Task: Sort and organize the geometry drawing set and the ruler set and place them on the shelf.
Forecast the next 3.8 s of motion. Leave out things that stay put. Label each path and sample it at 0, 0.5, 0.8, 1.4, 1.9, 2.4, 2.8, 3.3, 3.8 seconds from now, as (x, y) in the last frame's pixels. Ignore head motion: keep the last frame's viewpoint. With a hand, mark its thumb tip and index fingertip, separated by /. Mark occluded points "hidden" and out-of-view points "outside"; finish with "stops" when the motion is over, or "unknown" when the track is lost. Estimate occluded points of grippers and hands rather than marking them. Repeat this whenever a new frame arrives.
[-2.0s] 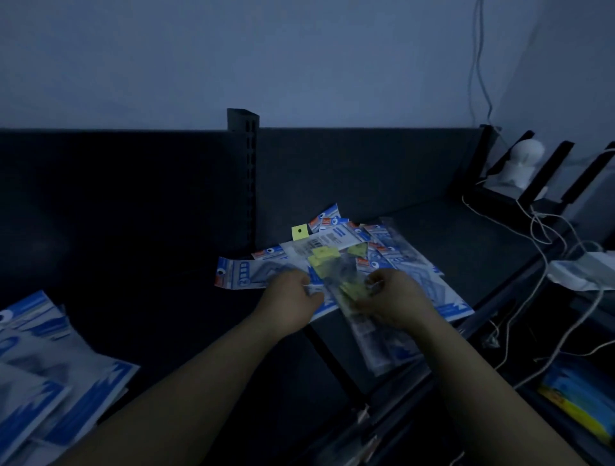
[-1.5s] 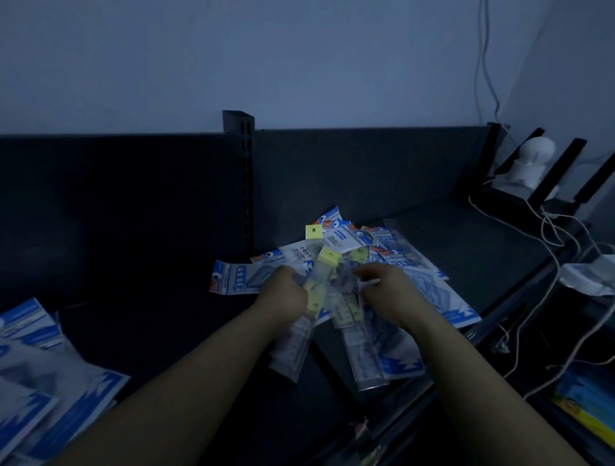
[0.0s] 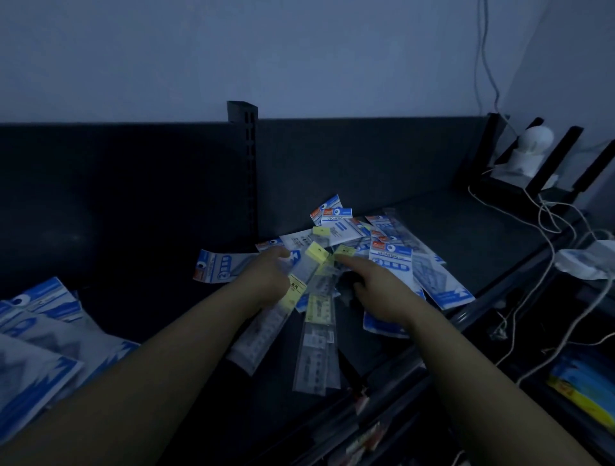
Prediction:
bunch of clear rulers with yellow tags: (303, 303) (303, 313) (300, 309) (280, 292) (300, 285) (284, 294) (295, 302) (319, 304) (325, 305)
blue geometry set packet: (312, 237) (312, 237) (312, 237) (312, 237) (312, 237) (312, 237) (312, 237) (295, 243) (297, 244)
left hand: (282, 272)/(289, 258) (316, 298)/(294, 288) (288, 282)/(275, 261) (264, 300)/(252, 292) (279, 277)/(288, 275) (276, 293)/(284, 280) (266, 274)/(248, 260) (270, 226)/(270, 268) (285, 294)/(281, 295)
right hand: (360, 283)/(337, 257) (348, 302)/(310, 292) (321, 294)/(341, 302) (308, 307)/(323, 300) (339, 267)/(338, 273) (291, 269)/(292, 263) (305, 280)/(308, 271) (332, 282)/(336, 278) (340, 286)/(342, 279)

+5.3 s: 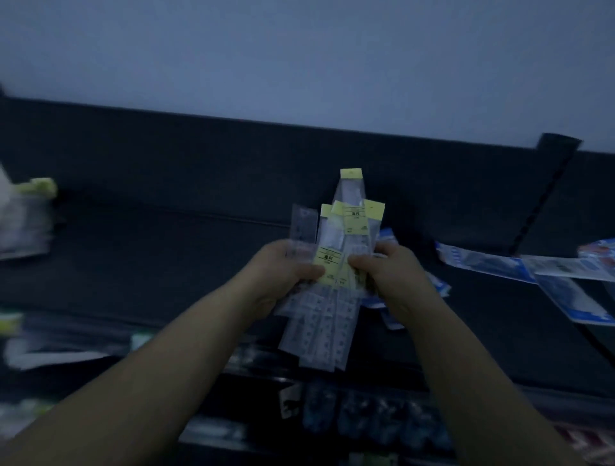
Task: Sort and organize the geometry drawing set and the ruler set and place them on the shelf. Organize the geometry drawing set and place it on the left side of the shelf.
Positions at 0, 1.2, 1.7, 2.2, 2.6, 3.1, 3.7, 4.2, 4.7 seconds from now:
bunch of clear rulers with yellow tags: (336, 271) outside outside outside outside outside hidden hidden hidden
left hand: (323, 272)/(326, 264) outside (12, 214)/outside outside (15, 189)/(30, 173) (159, 223)/(177, 207) (399, 293)/(398, 273) (503, 263)/(493, 257) (500, 267)/(483, 257)
right hand: (349, 257)/(351, 250) (57, 203)/(42, 204) (38, 211)/(69, 202) (42, 215)/(71, 203) (61, 194)/(86, 174) (185, 229)/(206, 203) (439, 316)/(463, 287) (574, 310)/(598, 292) (587, 302)/(599, 299)

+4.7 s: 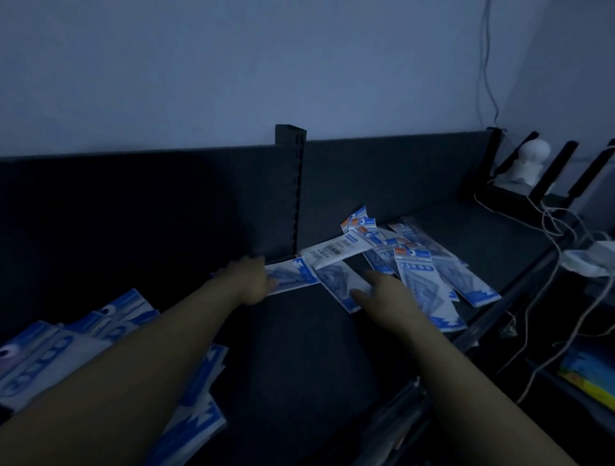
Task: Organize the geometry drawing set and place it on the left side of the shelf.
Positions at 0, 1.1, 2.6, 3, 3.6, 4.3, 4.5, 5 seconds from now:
blue geometry set packet: (279, 276) (357, 278) (352, 277) (236, 297) (71, 386) (40, 392) stops
pair of blue geometry set packets: (426, 288) (404, 281) (394, 262) (280, 273) (150, 343) (127, 337) stops
blue geometry set packet: (334, 250) (334, 250) (334, 250) (334, 250) (334, 250) (334, 250) (334, 250) (348, 244)
small stack of blue geometry set packets: (384, 255) (384, 255) (384, 255) (384, 255) (384, 255) (384, 255) (384, 255) (404, 265)
left hand: (281, 282)/(267, 272) (361, 267)/(361, 264) (364, 270)/(358, 261) (234, 279)/(227, 274) (44, 372)/(2, 366) (270, 266)/(254, 255) (323, 259)/(312, 249) (332, 256)/(330, 252)
right hand: (353, 292)/(361, 281) (396, 275)/(394, 283) (406, 266)/(404, 268) (295, 281)/(293, 286) (144, 343)/(162, 314) (308, 281)/(312, 269) (362, 266)/(366, 257) (397, 273)/(394, 270)

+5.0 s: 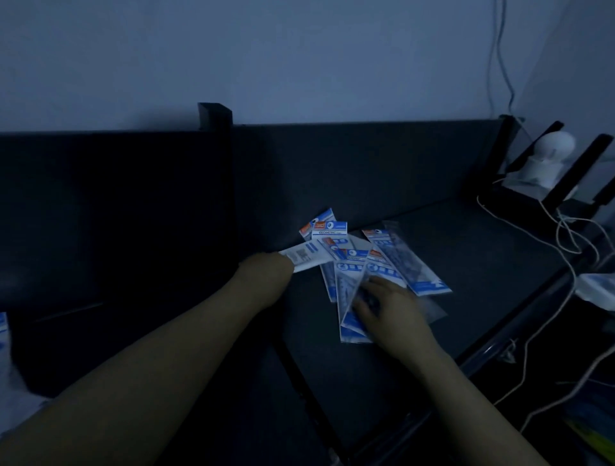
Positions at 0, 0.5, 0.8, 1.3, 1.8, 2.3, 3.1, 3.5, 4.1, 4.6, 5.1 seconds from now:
blue geometry set packet: (303, 256) (307, 268) (325, 276) (303, 278) (278, 263) (296, 271) (15, 339) outside outside outside hidden
small stack of blue geometry set packets: (365, 288) (370, 296) (362, 294) (346, 296) (290, 279) (304, 274) (39, 346) outside outside outside hidden
blue geometry set packet: (331, 245) (331, 245) (331, 245) (331, 245) (338, 261) (331, 252) (114, 267) outside outside outside hidden
bent blue geometry set packet: (320, 224) (320, 224) (320, 224) (320, 224) (320, 224) (320, 224) (320, 224) (320, 224) (320, 224) (320, 224) (340, 242)
blue geometry set packet: (408, 262) (408, 262) (408, 262) (408, 262) (408, 262) (408, 262) (408, 262) (408, 262) (408, 262) (408, 262) (393, 257)
left hand: (279, 270)/(282, 264) (294, 280)/(301, 286) (319, 291)/(326, 291) (304, 293)/(305, 286) (292, 287)/(288, 276) (306, 282)/(308, 276) (19, 331)/(31, 328) outside outside (240, 289)/(234, 276) (357, 262)/(352, 243)
right hand: (352, 299)/(354, 293) (386, 302)/(388, 287) (383, 317)/(371, 309) (377, 297)/(367, 284) (369, 285)/(362, 266) (333, 269)/(335, 264) (108, 317)/(129, 306) outside (22, 369)/(68, 311) (313, 302)/(324, 295) (399, 284)/(405, 287)

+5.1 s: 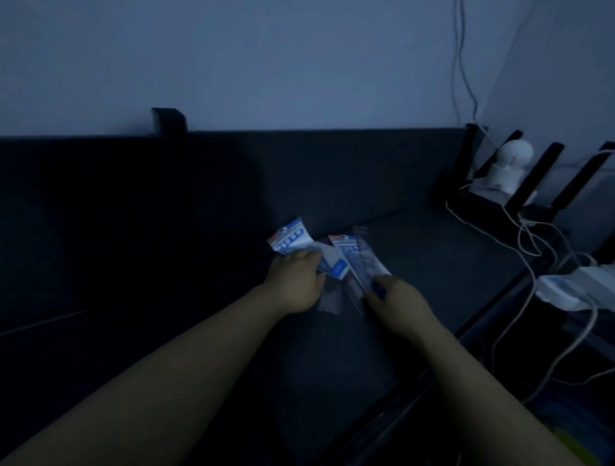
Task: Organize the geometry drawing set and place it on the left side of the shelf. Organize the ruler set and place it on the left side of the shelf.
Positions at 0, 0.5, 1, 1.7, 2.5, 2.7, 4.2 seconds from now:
bent blue geometry set packet: (309, 250) (306, 281) (303, 292) (242, 317) outside outside hidden
blue geometry set packet: (360, 264) (350, 271) (352, 277) (316, 279) outside outside hidden
bunch of rulers in plain clear sleeves: (341, 293) (341, 293) (341, 293) (341, 293) (341, 293) (341, 293) (323, 319)
left hand: (323, 270)/(319, 250) (320, 277)/(313, 263) (324, 310)/(291, 276) (249, 292)/(248, 284) outside outside (333, 296)/(307, 275)
right hand: (365, 292)/(371, 294) (367, 290)/(384, 285) (361, 304)/(374, 291) (337, 302)/(336, 303) outside outside (349, 301)/(349, 302)

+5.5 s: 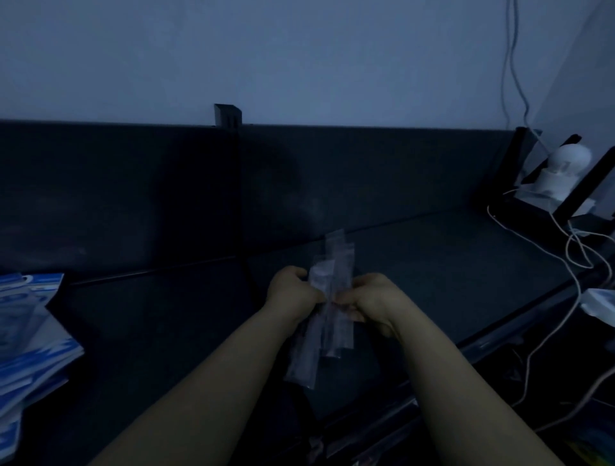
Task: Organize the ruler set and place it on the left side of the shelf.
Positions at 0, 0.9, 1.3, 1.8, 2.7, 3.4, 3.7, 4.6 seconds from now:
bunch of rulers in plain clear sleeves: (327, 306) (314, 325) (293, 299) (67, 324) hidden hidden hidden hidden
left hand: (331, 291)/(306, 272) (316, 311)/(300, 294) (292, 284)/(285, 270) (50, 288)/(23, 287) unknown
right hand: (330, 302)/(331, 295) (322, 312)/(323, 298) (304, 294)/(300, 282) (69, 302)/(73, 291) unknown

